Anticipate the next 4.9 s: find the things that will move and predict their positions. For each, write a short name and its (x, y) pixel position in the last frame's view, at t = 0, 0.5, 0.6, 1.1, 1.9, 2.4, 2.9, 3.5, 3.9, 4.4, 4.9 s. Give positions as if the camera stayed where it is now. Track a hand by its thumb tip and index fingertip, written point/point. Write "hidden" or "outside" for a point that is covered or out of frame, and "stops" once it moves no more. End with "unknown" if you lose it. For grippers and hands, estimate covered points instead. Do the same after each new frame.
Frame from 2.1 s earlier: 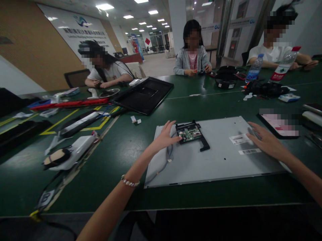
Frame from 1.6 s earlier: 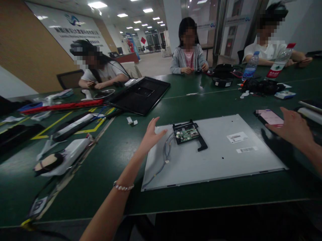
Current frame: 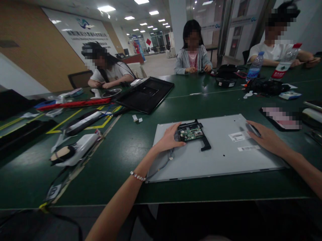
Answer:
green circuit board in black bracket: (190, 133) (191, 132) (191, 132) (191, 133) (191, 133) (191, 133) (191, 133) (191, 133) (191, 133) (195, 133) (205, 142)
left hand: (185, 144)/(182, 122) (185, 145)/(182, 123) (185, 145)/(182, 122) (161, 122)/(160, 118) (151, 125)/(154, 124) (162, 131)/(161, 125) (163, 134)/(162, 125) (173, 139)/(170, 127) (174, 138)/(172, 126) (190, 144)/(187, 122) (199, 152)/(195, 127)
right hand: (248, 133)/(246, 122) (248, 133)/(246, 122) (248, 133)/(246, 122) (252, 129)/(251, 120) (258, 126)/(255, 124) (259, 126)/(255, 123) (245, 135)/(238, 126) (241, 137)/(236, 125) (245, 136)/(240, 125) (244, 137)/(238, 127) (245, 138)/(241, 125)

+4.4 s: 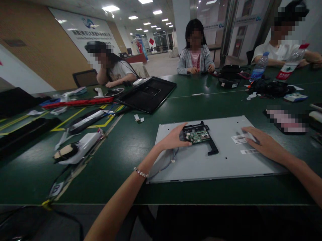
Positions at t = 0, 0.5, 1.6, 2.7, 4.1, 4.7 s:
green circuit board in black bracket: (197, 135) (207, 143) stops
small gray tape piece: (142, 120) (142, 120) (142, 119) (209, 129) stops
gray tape strip: (137, 118) (137, 118) (137, 118) (137, 118) (138, 119) (148, 118)
left hand: (191, 145)/(189, 123) (200, 154)/(197, 128) (141, 122)/(143, 122) (205, 129)/(205, 132) (143, 123)/(140, 116) (146, 121)/(148, 121)

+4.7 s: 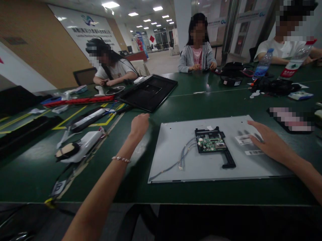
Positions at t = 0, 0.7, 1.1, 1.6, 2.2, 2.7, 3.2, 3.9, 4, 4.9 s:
gray tape strip: (149, 116) (188, 146) (182, 152) (185, 148) (182, 150) (184, 151) (185, 151) hidden hidden (182, 159)
left hand: (147, 119)/(149, 119) (186, 155)/(192, 151) (175, 156)/(177, 148) (183, 161)/(189, 151) (183, 164)/(189, 152) (186, 162)/(190, 151) (187, 162)/(190, 150) (187, 154)/(186, 149) (189, 157)/(186, 148) (186, 162)/(184, 152)
right hand: (249, 137)/(246, 122) (191, 161)/(180, 142) (191, 153)/(185, 153) (190, 159)/(186, 161) (193, 163)/(186, 164) unknown

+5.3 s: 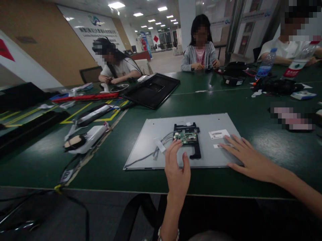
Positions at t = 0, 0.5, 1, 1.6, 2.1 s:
gray flat display panel: (188, 141) (168, 139) (158, 138) stops
green circuit board in black bracket: (186, 137) (186, 137) (156, 133) (141, 126) (136, 125)
left hand: (184, 154)/(184, 145) (184, 153)/(186, 147) (178, 148)/(177, 137) (153, 133)/(150, 124) (148, 128)/(143, 120)
right hand: (229, 165)/(221, 145) (201, 166)/(195, 144) (187, 165)/(183, 145) unknown

